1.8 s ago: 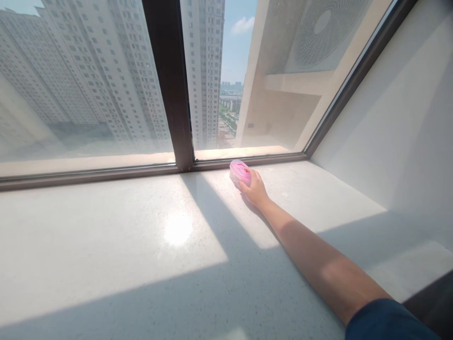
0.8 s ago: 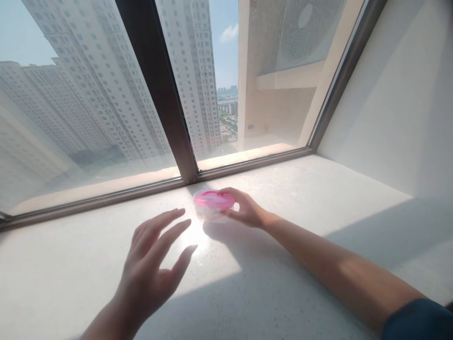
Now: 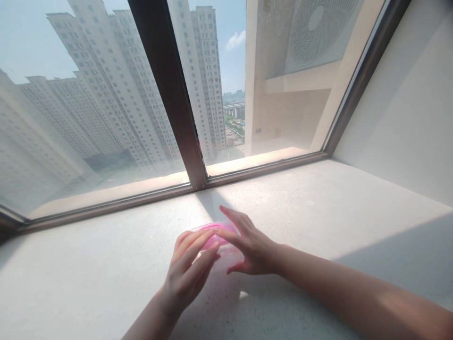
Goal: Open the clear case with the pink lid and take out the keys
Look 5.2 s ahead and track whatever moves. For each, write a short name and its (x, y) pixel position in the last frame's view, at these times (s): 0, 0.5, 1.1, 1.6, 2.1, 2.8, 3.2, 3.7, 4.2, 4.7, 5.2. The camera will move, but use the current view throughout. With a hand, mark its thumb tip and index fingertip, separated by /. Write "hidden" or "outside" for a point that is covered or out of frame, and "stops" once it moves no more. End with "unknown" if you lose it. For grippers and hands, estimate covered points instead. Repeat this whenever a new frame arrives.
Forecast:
clear plastic case with pink handle: (214, 242) (215, 244) (222, 249) (224, 251) (227, 253) (228, 260) (228, 259) (225, 259) (229, 262) (229, 260) (221, 251)
pink oval tray lid: (215, 233) (212, 237) (224, 235) (223, 238) (226, 239) (227, 243) (227, 243) (222, 242) (226, 246) (226, 245) (218, 240)
left hand: (214, 255)/(222, 248) (218, 258)/(221, 246) (230, 272)/(220, 236) (228, 268)/(228, 244) (220, 258)/(226, 248) (219, 266)/(225, 256) (217, 267)/(224, 255) (226, 264)/(226, 245) (222, 266)/(224, 257) (223, 270)/(226, 252) (220, 260)/(214, 230)
right hand: (226, 276)/(215, 232) (228, 258)/(216, 228) (233, 261)/(221, 232) (232, 264)/(219, 239) (235, 264)/(220, 238) (235, 274)/(220, 244) (236, 271)/(220, 243) (234, 270)/(220, 243) (236, 277)/(219, 247) (233, 274)/(217, 243) (231, 270)/(220, 237)

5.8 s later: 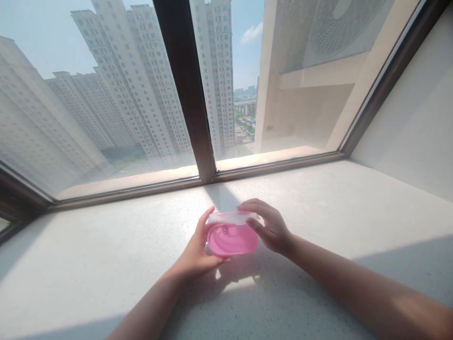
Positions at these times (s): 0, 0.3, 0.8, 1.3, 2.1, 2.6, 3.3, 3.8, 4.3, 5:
clear plastic case with pink handle: (231, 236) (234, 235) (228, 227) (229, 226) (225, 222) (225, 222) (221, 221) (174, 206) (144, 220) (144, 220)
pink oval tray lid: (232, 240) (236, 243) (230, 233) (230, 233) (226, 230) (226, 229) (232, 223) (226, 233) (225, 243) (224, 239)
bunch of keys: hidden hidden hidden hidden hidden (227, 240) (220, 232) (176, 214) (142, 230) (139, 230)
left hand: (231, 258)/(214, 208) (233, 264)/(210, 205) (229, 251)/(208, 203) (229, 252)/(207, 204) (229, 248)/(201, 201) (228, 247)/(200, 200) (223, 244)/(196, 200) (179, 219)/(152, 191) (146, 234)/(126, 206) (137, 237)/(138, 194)
right hand: (247, 222)/(238, 211) (248, 200)/(238, 200) (249, 227)/(243, 217) (249, 222)/(241, 216) (242, 237)/(242, 244) (243, 223)/(239, 223) (251, 219)/(243, 216) (243, 235)/(234, 241) (237, 240)/(238, 250) (237, 239)/(238, 247)

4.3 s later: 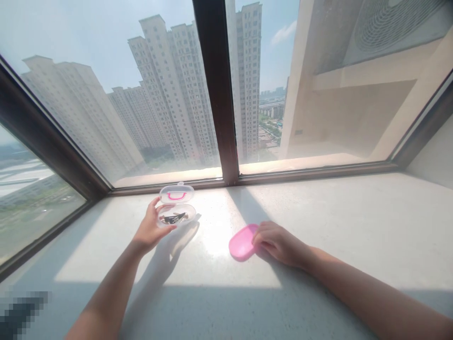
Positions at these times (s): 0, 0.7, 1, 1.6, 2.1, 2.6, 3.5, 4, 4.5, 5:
clear plastic case with pink handle: (177, 210) (176, 209) (181, 209) (191, 209) (192, 210) (188, 208) (197, 193) stops
pink oval tray lid: (246, 242) (245, 239) (245, 238) (246, 238) (246, 237) (245, 238) (244, 235) (233, 227) (230, 223) (207, 211)
bunch of keys: (175, 218) (171, 216) (171, 214) (190, 218) (194, 221) (187, 223) stops
left hand: (178, 222)/(164, 197) (171, 223)/(174, 188) (175, 221)/(183, 191) (182, 219)/(188, 200) (178, 218)/(192, 203) (171, 214)/(189, 202) (194, 204)/(188, 189) (192, 199)/(179, 189) (227, 231)/(229, 221) (230, 229)/(227, 209)
right hand: (258, 242)/(258, 251) (258, 241)/(259, 248) (260, 241)/(260, 248) (260, 241)/(259, 248) (260, 241)/(259, 247) (259, 241)/(259, 247) (257, 241)/(258, 248) (251, 250)/(238, 236) (253, 249)/(239, 224) (267, 213)/(265, 205)

